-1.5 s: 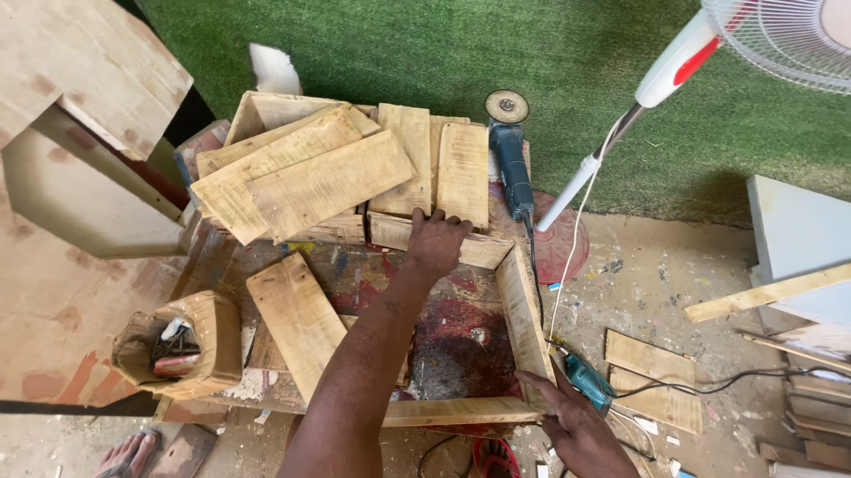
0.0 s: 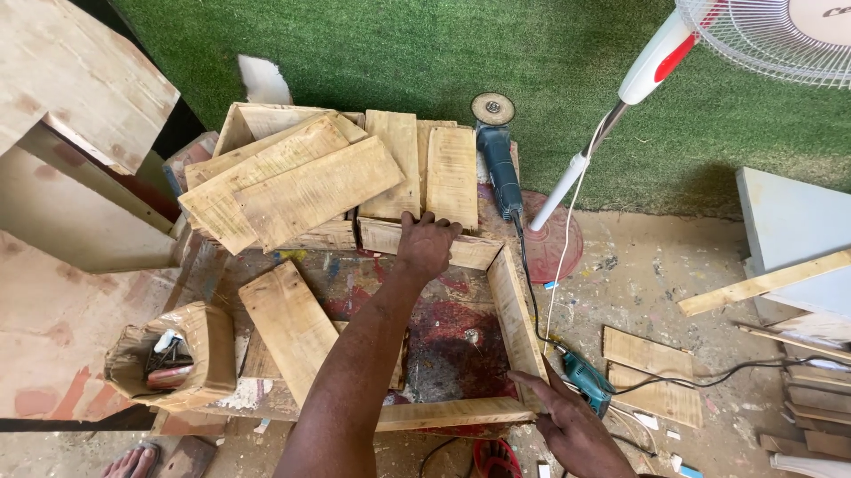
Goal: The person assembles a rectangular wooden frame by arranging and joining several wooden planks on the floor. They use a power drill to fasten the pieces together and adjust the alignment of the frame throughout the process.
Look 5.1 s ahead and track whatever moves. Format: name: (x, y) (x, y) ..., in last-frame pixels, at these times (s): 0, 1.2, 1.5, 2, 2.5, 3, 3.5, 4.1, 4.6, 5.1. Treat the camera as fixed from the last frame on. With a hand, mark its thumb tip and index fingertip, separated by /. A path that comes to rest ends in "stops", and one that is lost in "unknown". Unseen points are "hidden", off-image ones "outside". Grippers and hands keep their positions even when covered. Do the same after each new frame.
light wooden plank: (452, 414) (452, 414) (446, 415) (444, 427) (444, 436) (464, 454) (469, 458) (468, 455) (461, 451) (469, 463)
left hand: (442, 255)/(449, 233) (380, 291)/(377, 287) (433, 441)/(443, 380) (440, 439)/(446, 413) (441, 447)/(448, 422) (450, 473)/(458, 435) (469, 472)/(465, 439) (473, 462)/(466, 437) (448, 458)/(456, 437) (475, 470)/(464, 452)
right hand: (547, 427)/(512, 378) (545, 426)/(510, 374) (548, 427)/(512, 371) (551, 426)/(515, 361) (555, 424)/(516, 354) (549, 435)/(515, 347) (552, 423)/(513, 351) (559, 418)/(508, 353) (553, 422)/(504, 355) (555, 425)/(499, 356)

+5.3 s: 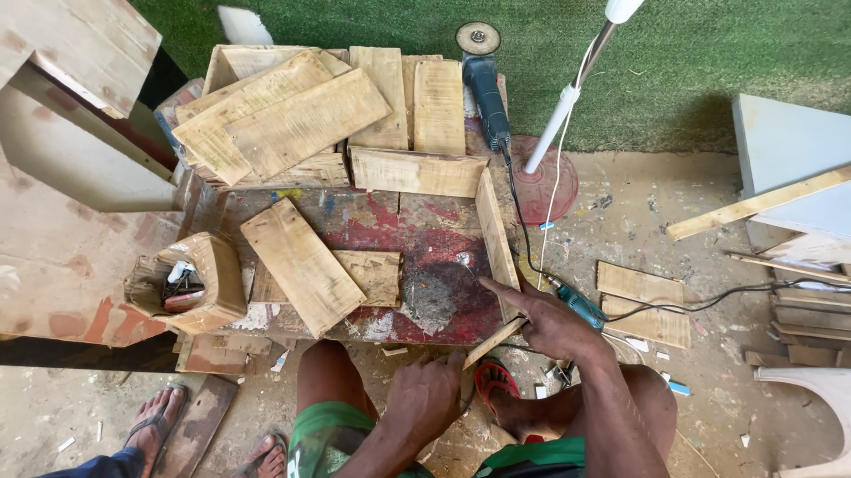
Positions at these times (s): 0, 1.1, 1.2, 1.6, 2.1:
light wooden plank: (459, 372) (446, 365) (434, 348) (328, 276) (306, 278)
yellowish wooden plank: (499, 243) (496, 250) (500, 252) (510, 260) (465, 134)
left hand: (459, 376)/(455, 358) (439, 366)/(444, 361) (419, 347)/(419, 344) (310, 272)/(308, 250) (308, 274)/(267, 284)
right hand: (544, 338)/(483, 281) (518, 347)/(494, 304) (524, 353)/(501, 295) (540, 303)/(540, 254) (496, 164)/(502, 144)

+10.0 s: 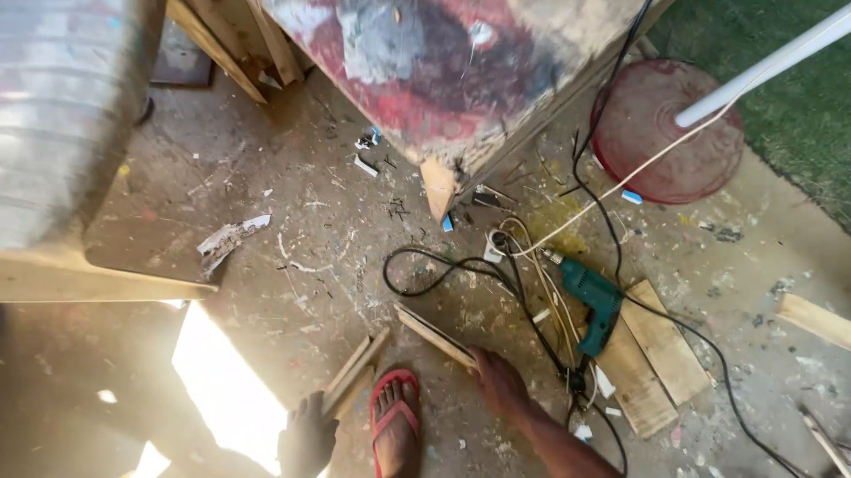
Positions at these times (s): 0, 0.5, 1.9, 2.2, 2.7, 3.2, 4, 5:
light wooden plank: (348, 382) (312, 326) (330, 357) (338, 354) (337, 360) (344, 359) (351, 366) (349, 369)
yellowish wooden plank: (439, 340) (477, 299) (483, 349) (460, 356) (491, 349) (495, 342) stops
pale wooden plank with split edge: (444, 333) (484, 293) (490, 328) (487, 321) (467, 365) (448, 349) (441, 352) (443, 359)
wide wooden plank with nail holes: (340, 376) (300, 325) (299, 312) stops
darker weathered wooden plank: (351, 394) (311, 344) hidden (261, 366) stops
left hand: (333, 431)/(323, 403) (295, 360)/(284, 341) (328, 362)/(344, 333) (357, 343)/(359, 322) (363, 339)/(364, 324) (385, 329)/(390, 314) (399, 328)/(404, 312) (402, 324)/(402, 321)
right hand: (478, 379)/(474, 352) (506, 331)/(512, 310) (520, 367)/(514, 348) (508, 365)/(515, 355) (497, 408)/(500, 390) (480, 387)/(476, 364) (479, 392)/(473, 371) (481, 396)/(476, 378)

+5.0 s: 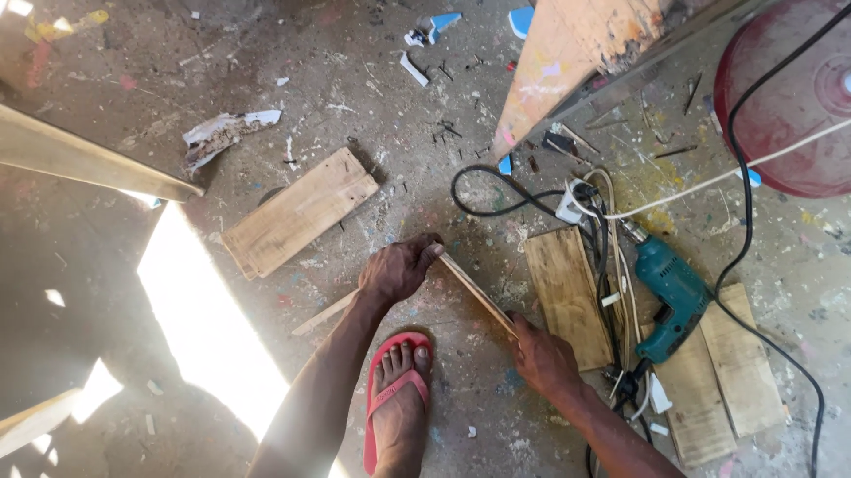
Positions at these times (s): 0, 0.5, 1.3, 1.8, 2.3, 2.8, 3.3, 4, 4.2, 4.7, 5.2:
yellowish wooden plank: (569, 300) (569, 300) (585, 371) (556, 422) (566, 430) (576, 439) (588, 448) (587, 441) (585, 437) (587, 439) (572, 432)
pale wooden plank with split edge: (480, 296) (489, 305) (489, 305) (489, 305) (489, 305) (496, 295) stops
right hand: (517, 343)/(514, 322) (558, 316)/(571, 294) (592, 409)/(598, 395) (561, 463)/(567, 423) (541, 365)/(552, 335) (549, 341)/(554, 328) (544, 337)/(550, 330) (554, 345)/(552, 320) (555, 344)/(553, 320) (549, 334)/(558, 319) (548, 334)/(548, 317)

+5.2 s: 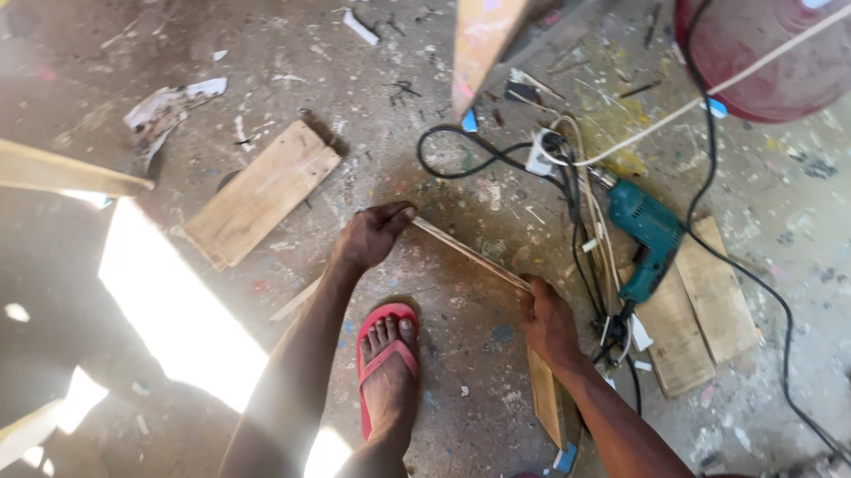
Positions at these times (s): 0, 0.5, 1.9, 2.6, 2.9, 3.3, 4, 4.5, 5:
light wooden plank: (336, 270) (345, 271) (351, 249) stops
yellowish wooden plank: (547, 381) (548, 372) (553, 359) stops
pale wooden plank with split edge: (472, 254) (473, 263) (489, 249) (489, 242) (489, 242) (486, 243) (483, 245) (483, 246) (475, 243)
wide wooden plank with nail holes: (262, 193) (262, 193) (248, 188) (263, 377) (274, 370) (277, 367) (286, 389) (286, 389) (285, 399)
left hand: (410, 214)/(410, 209) (401, 200)/(411, 221) (273, 228)/(224, 185) (257, 412)/(257, 370) (271, 405)/(269, 355) (280, 397)/(272, 354) (265, 431)/(218, 406) (282, 348)/(257, 305) (290, 319)/(295, 293)
right hand: (523, 289)/(523, 272) (527, 307)/(530, 292) (535, 300)/(541, 285) (537, 295)/(543, 283) (536, 294)/(543, 284) (533, 293)/(540, 284) stops

